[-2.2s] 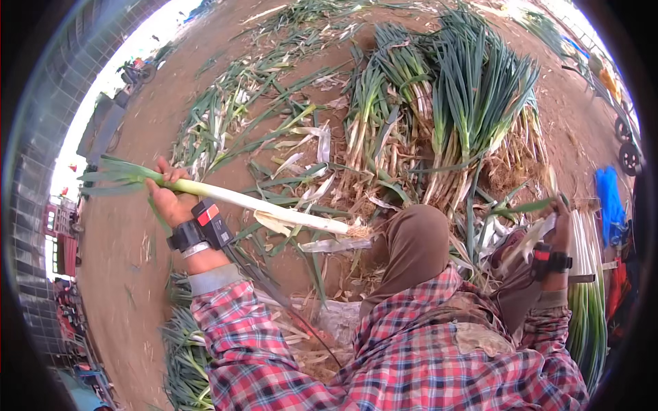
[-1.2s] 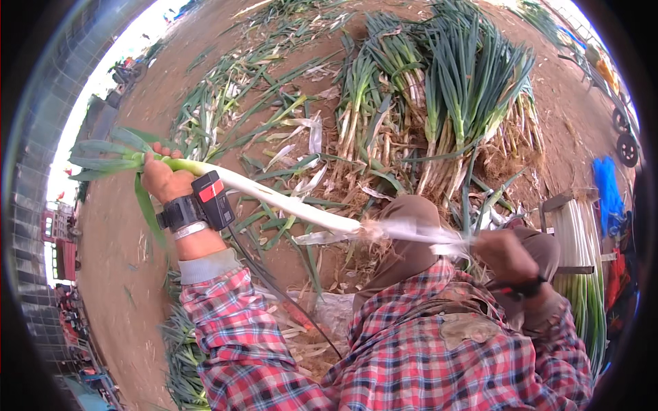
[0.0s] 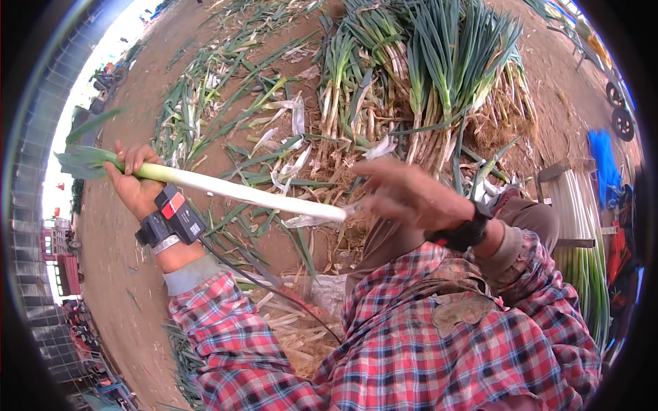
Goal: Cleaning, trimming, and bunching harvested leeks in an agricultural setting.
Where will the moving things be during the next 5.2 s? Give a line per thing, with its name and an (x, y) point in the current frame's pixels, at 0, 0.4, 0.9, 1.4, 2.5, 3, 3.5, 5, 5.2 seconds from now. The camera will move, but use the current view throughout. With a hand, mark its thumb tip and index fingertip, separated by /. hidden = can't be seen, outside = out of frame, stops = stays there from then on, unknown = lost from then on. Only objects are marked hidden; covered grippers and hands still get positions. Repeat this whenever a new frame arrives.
slender leek: (195, 181) (202, 188) (226, 191) (237, 205) (243, 179) (306, 189) (161, 370) hidden hidden
left hand: (104, 162)/(119, 144) (120, 150)/(141, 139) (147, 162)/(165, 154) (131, 182)/(148, 159) (138, 171)/(160, 143) (158, 210)/(179, 167) outside (344, 115)/(341, 118) (341, 116)/(342, 123)
right hand: (369, 202)/(358, 171) (337, 223)/(341, 210) (352, 223)/(351, 212) (397, 158)/(386, 158) (418, 219)/(411, 239) (491, 217)/(480, 210) (266, 359)/(264, 345) (458, 149)/(457, 152) (451, 159)/(449, 162)

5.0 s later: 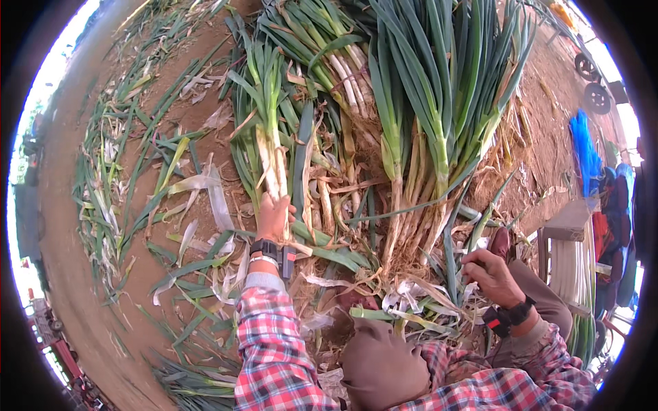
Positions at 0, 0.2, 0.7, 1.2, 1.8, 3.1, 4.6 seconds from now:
leek with green leaves: (269, 128) (280, 133) (273, 308) outside outside outside hidden
left hand: (288, 194)/(284, 195) (284, 218)/(289, 222) outside outside unknown
right hand: (471, 268)/(467, 265) (460, 284)/(456, 281) (320, 339)/(322, 335) outside (471, 399)/(472, 393) outside outside

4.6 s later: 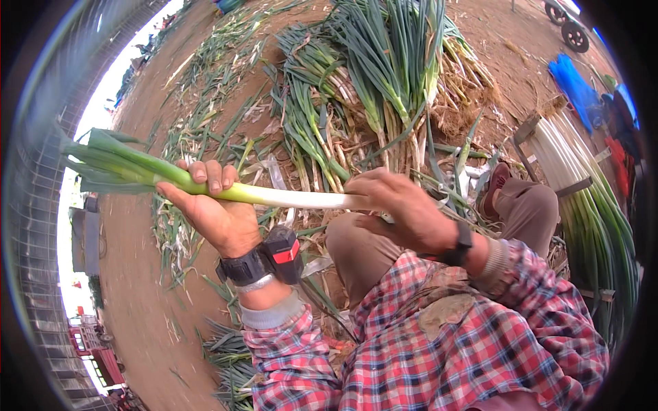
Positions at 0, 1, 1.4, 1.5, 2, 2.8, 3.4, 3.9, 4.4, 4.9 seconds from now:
leek with green leaves: (234, 192) (256, 228) (256, 233) (259, 234) (253, 252) (440, 131) hidden (595, 193) (578, 188) hidden
left hand: (153, 187)/(182, 166) (197, 208)/(214, 216) (194, 218)/(202, 203) (189, 227)/(198, 212) (164, 254)/(175, 249) (354, 120)/(395, 114) (485, 151)/(483, 139) (452, 159)/(451, 157) (441, 172)/(439, 168) (295, 178)/(295, 178)
right hand: (371, 216)/(362, 190) (362, 218)/(366, 212) (372, 206)/(379, 207) (377, 193)/(384, 202) (464, 168)/(461, 176) (464, 146)/(436, 106) unknown

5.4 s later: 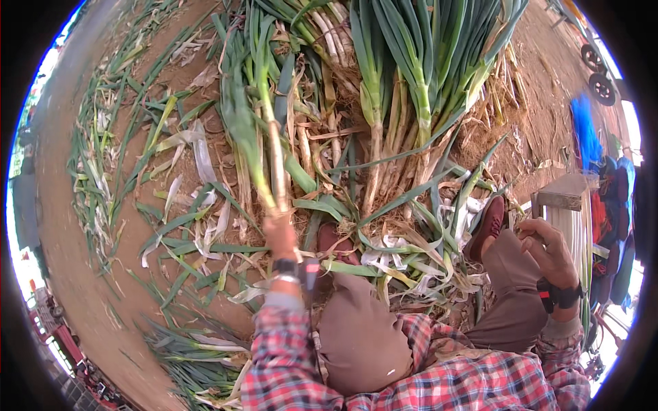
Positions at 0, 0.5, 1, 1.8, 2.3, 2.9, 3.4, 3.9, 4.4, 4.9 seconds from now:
small thin leek: (252, 159) (177, 137) hidden hidden hidden hidden hidden hidden hidden hidden
thick leek with fanned leaves: hidden (262, 116) (262, 116) (252, 111) (247, 70) (233, 343) hidden hidden (575, 367) (567, 354)
left hand: (294, 207)/(290, 210) (223, 184)/(227, 189) (276, 171)/(245, 172) (291, 155)/(281, 144) (240, 128)/(234, 141) outside unknown
right hand: (533, 243)/(527, 228) (518, 241)/(513, 227) (518, 231)/(515, 221) (512, 233)/(508, 224) (508, 243)/(505, 233) (239, 365)/(235, 337) unknown

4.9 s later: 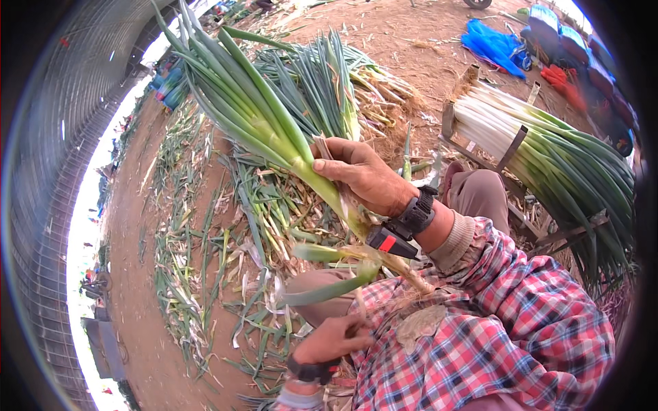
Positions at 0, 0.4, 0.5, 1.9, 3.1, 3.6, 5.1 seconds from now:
thick leek with fanned leaves: (314, 175) (283, 205) (283, 207) (244, 246) (269, 255) (266, 240) (224, 258)
left hand: (358, 317)/(358, 308) (237, 181)/(245, 160) (240, 181)/(241, 162) (195, 230)/(186, 216) (182, 244)/(220, 204) (185, 203)/(193, 197) (160, 235)/(171, 216)
right hand: (316, 163)/(307, 162) (337, 215)/(328, 218) (338, 226)/(332, 219) (328, 257)/(324, 243) (338, 271)/(337, 255) (340, 258)/(339, 245) (402, 242)/(404, 230)

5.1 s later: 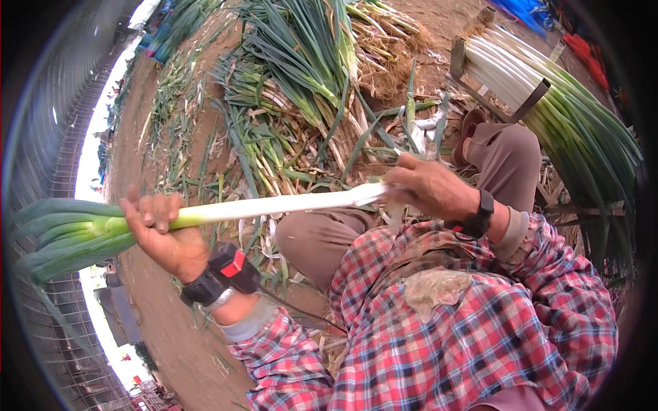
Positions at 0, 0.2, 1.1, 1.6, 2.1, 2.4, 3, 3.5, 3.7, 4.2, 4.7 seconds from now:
thick leek with fanned leaves: (200, 215) (200, 221) (179, 249) (171, 255) (156, 248) (157, 203) (566, 55) hidden (584, 113) (572, 105) (567, 98)
left hand: (121, 207)/(130, 185) (118, 211)/(126, 195) (102, 244)/(111, 220) (101, 246)/(111, 240) (89, 244)/(98, 233) (98, 206)/(109, 181) unknown
right hand: (396, 194)/(398, 180) (417, 190)/(421, 185) (393, 208)/(405, 211) (452, 196)/(458, 197) (399, 201)/(394, 197) (466, 127)/(457, 106) unknown

